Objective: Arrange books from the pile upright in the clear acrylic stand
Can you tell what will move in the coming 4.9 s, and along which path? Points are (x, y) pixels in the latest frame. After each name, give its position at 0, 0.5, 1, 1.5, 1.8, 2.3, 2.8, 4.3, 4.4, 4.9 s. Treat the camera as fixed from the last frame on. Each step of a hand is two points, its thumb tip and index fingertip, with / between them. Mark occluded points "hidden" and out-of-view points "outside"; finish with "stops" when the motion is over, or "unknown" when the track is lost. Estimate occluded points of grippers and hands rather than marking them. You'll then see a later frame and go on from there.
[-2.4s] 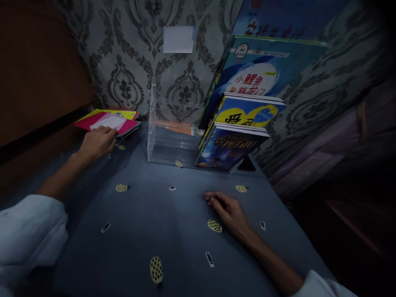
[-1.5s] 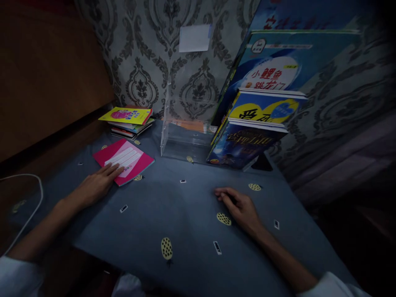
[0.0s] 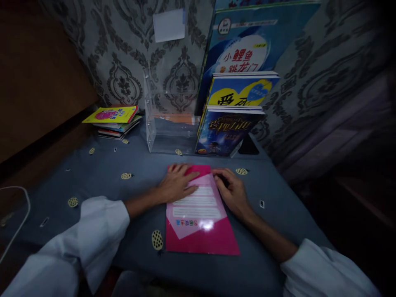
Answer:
pink picture book: (196, 203) (204, 208) (204, 208) (200, 197) (200, 193) stops
left hand: (196, 186)/(199, 173) (153, 170)/(148, 158) (182, 196)/(182, 176) (190, 188)/(188, 173) (189, 178)/(188, 168) (186, 178)/(188, 167) (187, 178)/(188, 167) (186, 169)/(192, 161) (186, 169)/(192, 160) (195, 170)/(195, 160)
right hand: (215, 176)/(208, 173) (213, 181)/(204, 177) (212, 191)/(205, 179) (207, 178)/(200, 168) (206, 173)/(199, 164) (188, 174)/(182, 161) unknown

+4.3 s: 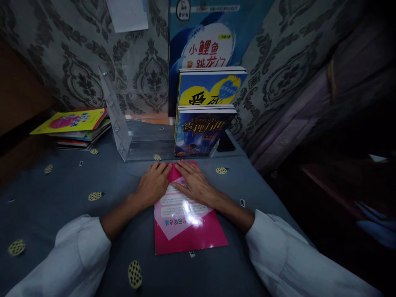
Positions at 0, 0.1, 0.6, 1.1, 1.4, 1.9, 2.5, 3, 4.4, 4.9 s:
left hand: (165, 177)/(172, 165) (165, 176)/(172, 165) (175, 176)/(174, 165) (180, 177)/(178, 164) (187, 174)/(183, 169) (187, 175)/(195, 166) (195, 179)/(200, 176) (196, 182)/(200, 176) (213, 220)/(212, 213) (212, 248)/(218, 229)
right hand: (171, 184)/(172, 165) (176, 182)/(174, 165) (186, 176)/(183, 164) (198, 166)/(188, 160) (200, 162)/(190, 158) (203, 162)/(193, 157) (199, 169)/(188, 164) (202, 174)/(193, 166) (209, 186)/(198, 184) (213, 203)/(197, 190)

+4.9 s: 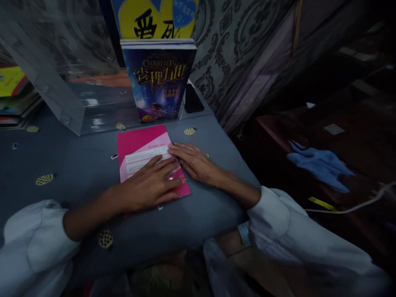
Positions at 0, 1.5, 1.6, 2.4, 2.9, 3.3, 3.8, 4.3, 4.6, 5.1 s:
left hand: (178, 198)/(184, 182) (173, 192)/(184, 182) (170, 193)/(181, 184) (124, 205)/(131, 204) (131, 207)/(136, 200) (137, 209)/(145, 201) (121, 208)/(129, 204) (123, 209)/(131, 197) (124, 169)/(128, 158) (127, 142)/(128, 134)
right hand: (179, 161)/(164, 152) (177, 166)/(169, 156) (177, 168)/(168, 156) (153, 228)/(137, 198) (178, 207)/(169, 182) (179, 205)/(167, 184) (145, 234)/(128, 207) (156, 216)/(138, 191) (149, 183)/(140, 163) (145, 142)/(140, 131)

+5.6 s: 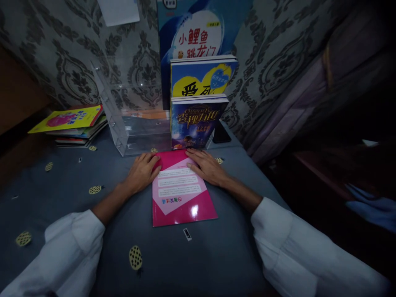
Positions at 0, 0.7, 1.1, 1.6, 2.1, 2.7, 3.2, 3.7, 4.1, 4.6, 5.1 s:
pink picture book: (179, 184) (178, 185) (178, 185) (178, 185) (177, 184) (178, 184) (178, 183) (179, 184) (178, 187) (187, 246) (197, 235)
left hand: (159, 165)/(160, 159) (170, 162)/(173, 155) (175, 163)/(182, 155) (188, 163)/(194, 156) (192, 172)/(198, 165) (199, 189)/(205, 184) (206, 229)/(213, 215) (205, 226)/(210, 214) (168, 211)/(171, 185) outside/(179, 251) (145, 276)/(169, 238)
right hand: (187, 164)/(184, 153) (188, 164)/(184, 153) (187, 164)/(185, 152) (196, 157)/(187, 148) (195, 157)/(186, 151) (192, 160)/(186, 152) (192, 159)/(188, 153) (209, 200)/(196, 187) (207, 219)/(197, 195) outside/(218, 280) (255, 253)/(232, 230)

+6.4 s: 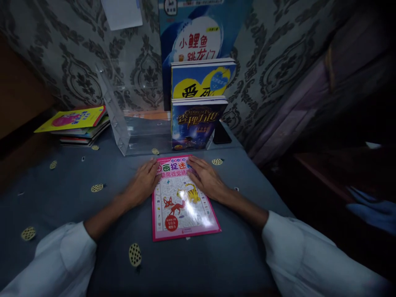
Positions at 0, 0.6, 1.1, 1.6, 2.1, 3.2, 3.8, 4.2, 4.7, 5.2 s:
pink picture book: (181, 192) (180, 193) (180, 194) (179, 194) (179, 192) (177, 180) (177, 179) (176, 181) stops
left hand: (160, 174)/(161, 164) (178, 170)/(180, 162) (193, 169)/(198, 160) (191, 168)/(195, 160) (191, 167)/(195, 160) (195, 219)/(206, 209) (181, 222)/(196, 218) (139, 225)/(157, 221) (144, 226)/(155, 220) (154, 209)/(162, 203)
right hand: (188, 172)/(183, 162) (189, 172)/(185, 160) (196, 168)/(192, 150) (201, 187)/(193, 180) (215, 235)/(208, 203) (207, 215)/(198, 203) (208, 216)/(199, 204) (207, 216)/(199, 206) (182, 263)/(171, 216) (191, 223)/(184, 191)

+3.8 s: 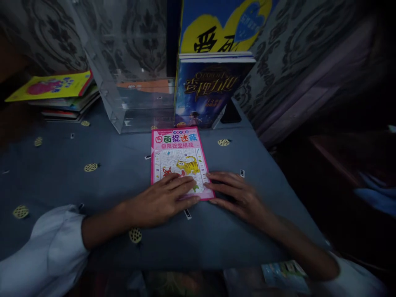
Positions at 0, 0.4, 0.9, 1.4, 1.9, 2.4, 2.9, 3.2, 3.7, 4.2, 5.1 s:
left hand: (182, 203)/(199, 199) (139, 206)/(157, 202) (143, 208)/(155, 202) (154, 190)/(163, 185) (163, 149)/(166, 141) (159, 145)/(159, 136) (156, 145)/(157, 136) (156, 145)/(158, 137) (157, 145)/(158, 138) (156, 144)/(158, 138) (155, 145)/(157, 134)
right hand: (210, 197)/(202, 186) (210, 198)/(202, 187) (183, 240)/(173, 198) (193, 205)/(187, 173) (185, 145)/(184, 132) (186, 144)/(187, 132) (186, 145)/(186, 132) (186, 146)/(187, 133) (186, 149)/(186, 134) stops

